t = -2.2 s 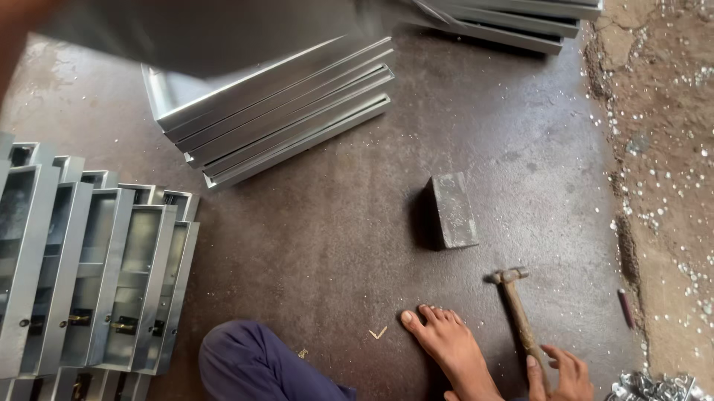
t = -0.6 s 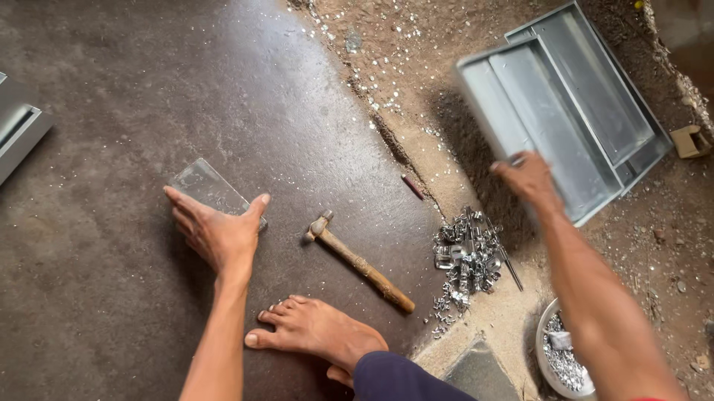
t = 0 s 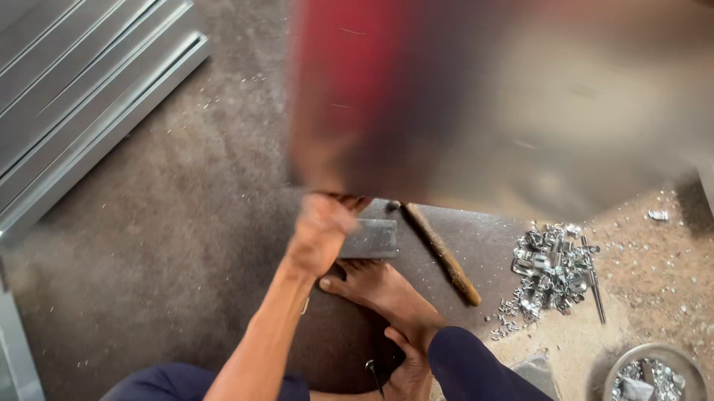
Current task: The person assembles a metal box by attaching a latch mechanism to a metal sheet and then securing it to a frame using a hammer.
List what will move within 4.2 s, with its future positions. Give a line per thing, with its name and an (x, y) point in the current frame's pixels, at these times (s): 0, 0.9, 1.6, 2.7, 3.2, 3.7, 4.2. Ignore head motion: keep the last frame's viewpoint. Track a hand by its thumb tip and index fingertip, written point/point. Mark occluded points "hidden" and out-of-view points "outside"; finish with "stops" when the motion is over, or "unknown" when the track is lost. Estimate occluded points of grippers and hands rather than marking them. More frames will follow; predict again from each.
flat galvanized metal lid panel: (502, 100) (320, 147) (348, 171) stops
wooden-handled hammer: (440, 252) (440, 252) (440, 252) (440, 252) (553, 302) (550, 300) (511, 324)
dark iron anvil block: (366, 238) (344, 252) hidden hidden hidden hidden hidden
left hand: (339, 230)/(342, 189) (230, 219)/(248, 215) (308, 298)/(316, 297) (520, 279)/(521, 261) (502, 248)/(508, 238) (502, 242)/(498, 227) (551, 242)/(565, 234)
right hand: (331, 284)/(340, 257) (375, 271)/(370, 211) (471, 236)/(475, 228) (517, 265)/(514, 252) (542, 341)/(536, 332) (540, 336)/(533, 332) (561, 335)/(566, 325)

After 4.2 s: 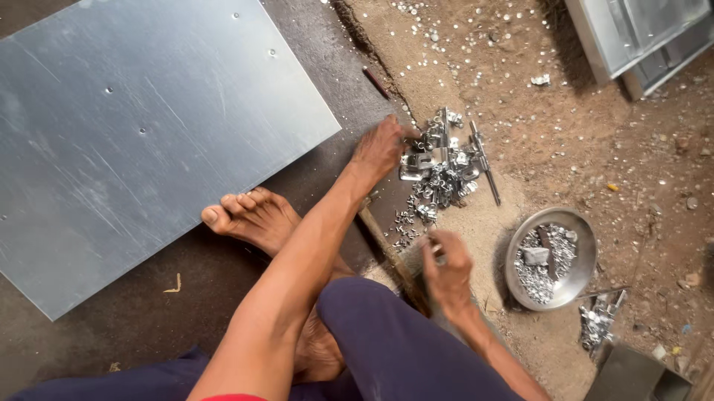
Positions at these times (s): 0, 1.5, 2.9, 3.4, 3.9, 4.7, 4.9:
chrome sliding latch bolt with hasp: (444, 136) (445, 122) (232, 244) (219, 273) (189, 195) (168, 191) (164, 200)
left hand: (408, 148)/(420, 137) (165, 218)/(157, 200) (139, 181)/(127, 165) (157, 204)/(175, 203) (106, 212)/(95, 191) (169, 291)/(161, 272) (147, 256)/(130, 238)
right hand: (423, 240)/(427, 229) (249, 249)/(209, 240) (264, 218)/(263, 225) (259, 244)/(281, 257) (246, 207)/(238, 217) (211, 205)/(200, 196) (213, 194)/(198, 186)

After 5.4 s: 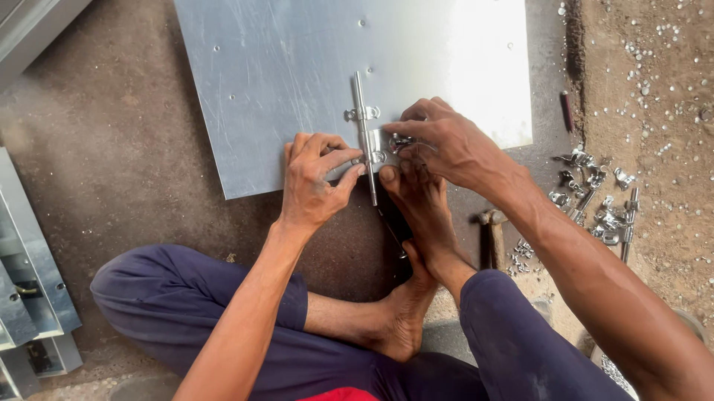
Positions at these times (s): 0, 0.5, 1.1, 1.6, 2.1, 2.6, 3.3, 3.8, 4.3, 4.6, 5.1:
short dark red pencil: (567, 113) (567, 113) (556, 113) (346, 165) (337, 170) (312, 176) (330, 98) (324, 104) (300, 108) (303, 108) (403, 158)
left hand: (356, 169)/(356, 154) (371, 94)/(351, 73) (362, 155)/(345, 73) (363, 148)/(347, 72) (363, 145)/(347, 75) (362, 145)/(347, 74) (363, 145)/(349, 74) (364, 145)/(346, 75) (358, 143)/(347, 75) (360, 145)/(347, 76) (365, 142)/(334, 82)
right hand: (416, 151)/(385, 131) (417, 157)/(402, 136) (572, 117)/(576, 97) (389, 162)/(388, 150) (376, 169)/(376, 156) (364, 171)/(359, 160) (378, 77)/(375, 74) (372, 88)/(369, 82) (351, 96)/(347, 88) (363, 89)/(357, 81) (433, 145)/(420, 147)

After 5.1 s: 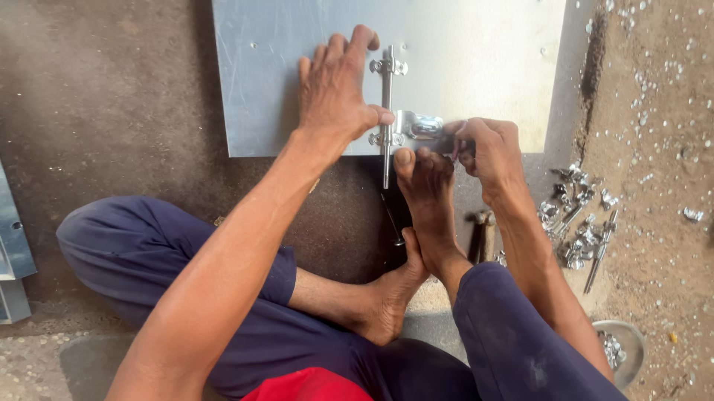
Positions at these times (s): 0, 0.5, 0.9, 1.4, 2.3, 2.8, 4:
flat galvanized metal lid panel: (390, 39) (390, 39) (390, 39) (390, 39) (390, 39) (390, 39) (411, 59)
chrome sliding latch bolt with hasp: (388, 118) (388, 119) (387, 120) (386, 118) (394, 115) (351, 208) (328, 230)
small chrome latch catch: (425, 126) (425, 126) (424, 127) (422, 127) (431, 132) (484, 180) hidden
short dark red pencil: (457, 143) (463, 130) (441, 141) (447, 129) hidden hidden hidden
left hand: (392, 121)/(375, 49) (402, 133)/(401, 114) (420, 145)/(421, 122) (419, 144)/(420, 122) (392, 122)/(392, 68) (354, 182)/(341, 164) (344, 159)/(348, 153)
right hand: (464, 135)/(448, 135) (469, 127)/(470, 117) (447, 145)/(449, 134) (444, 135)/(445, 127) (470, 186)/(484, 166) (480, 180)/(489, 174) (490, 148)/(492, 147)

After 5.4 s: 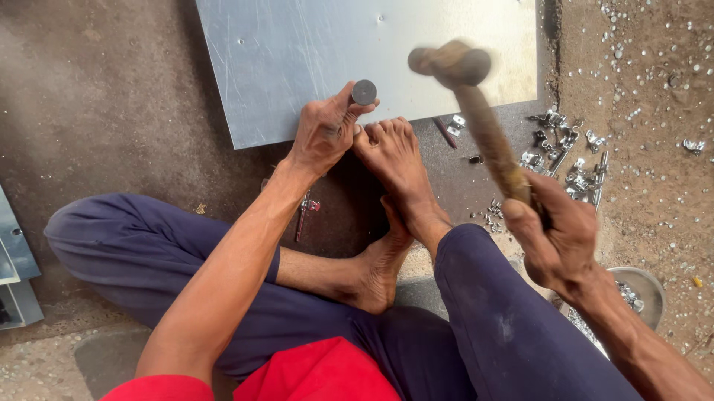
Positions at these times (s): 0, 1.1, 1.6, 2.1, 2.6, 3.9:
wooden-handled hammer: (488, 136) (481, 137) (464, 143) (504, 125) (560, 102) (517, 114)
round-headed steel punch: (360, 98) (377, 80) (389, 92) (350, 29) (416, 55) (421, 63)
left hand: (367, 104)/(365, 89) (380, 91)/(381, 80) (392, 94)/(395, 84) (372, 46)/(375, 36) (419, 67)/(416, 56) (421, 75)/(421, 66)
right hand: (513, 212)/(505, 193) (498, 196)/(491, 176) (502, 201)/(499, 186) (503, 179)/(499, 174) (543, 183)/(534, 187) (517, 182)/(511, 179)

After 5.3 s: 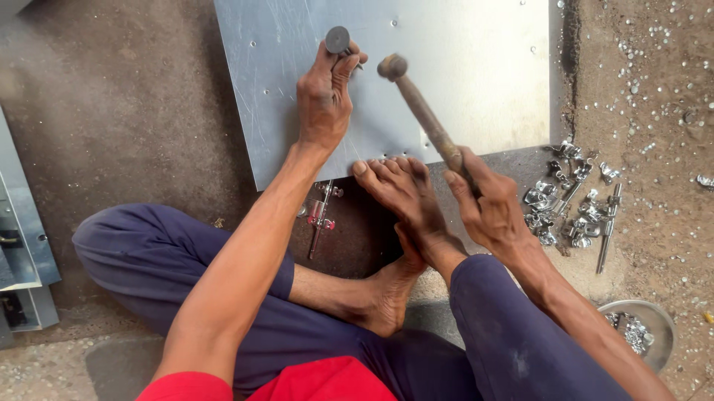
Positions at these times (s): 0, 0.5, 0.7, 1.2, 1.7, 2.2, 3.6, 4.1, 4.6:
wooden-handled hammer: (427, 120) (452, 105) (557, 81) (454, 104) (562, 102) (503, 194) (472, 223) stops
chrome sliding latch bolt with hasp: (320, 217) (320, 217) (320, 217) (320, 217) (320, 217) (320, 217) (320, 217) (309, 200) (317, 188)
round-headed steel punch: (340, 47) (375, 59) (377, 62) (377, 55) (412, 49) (384, 93) hidden hidden hidden
left hand: (356, 54)/(355, 48) (378, 71)/(376, 58) (384, 77)/(381, 63) (386, 62)/(383, 53) (409, 66)/(408, 54) (395, 97)/(394, 94) (329, 230)/(315, 207) (293, 217)/(279, 181) (311, 200)/(305, 188)
right hand: (453, 173)/(455, 147) (469, 166)/(469, 158) (520, 165)/(510, 162) (484, 172)/(486, 168) (532, 178)/(522, 174) (440, 184)/(434, 158) (516, 242)/(523, 230) (518, 238)/(518, 232) (510, 210)/(511, 208)

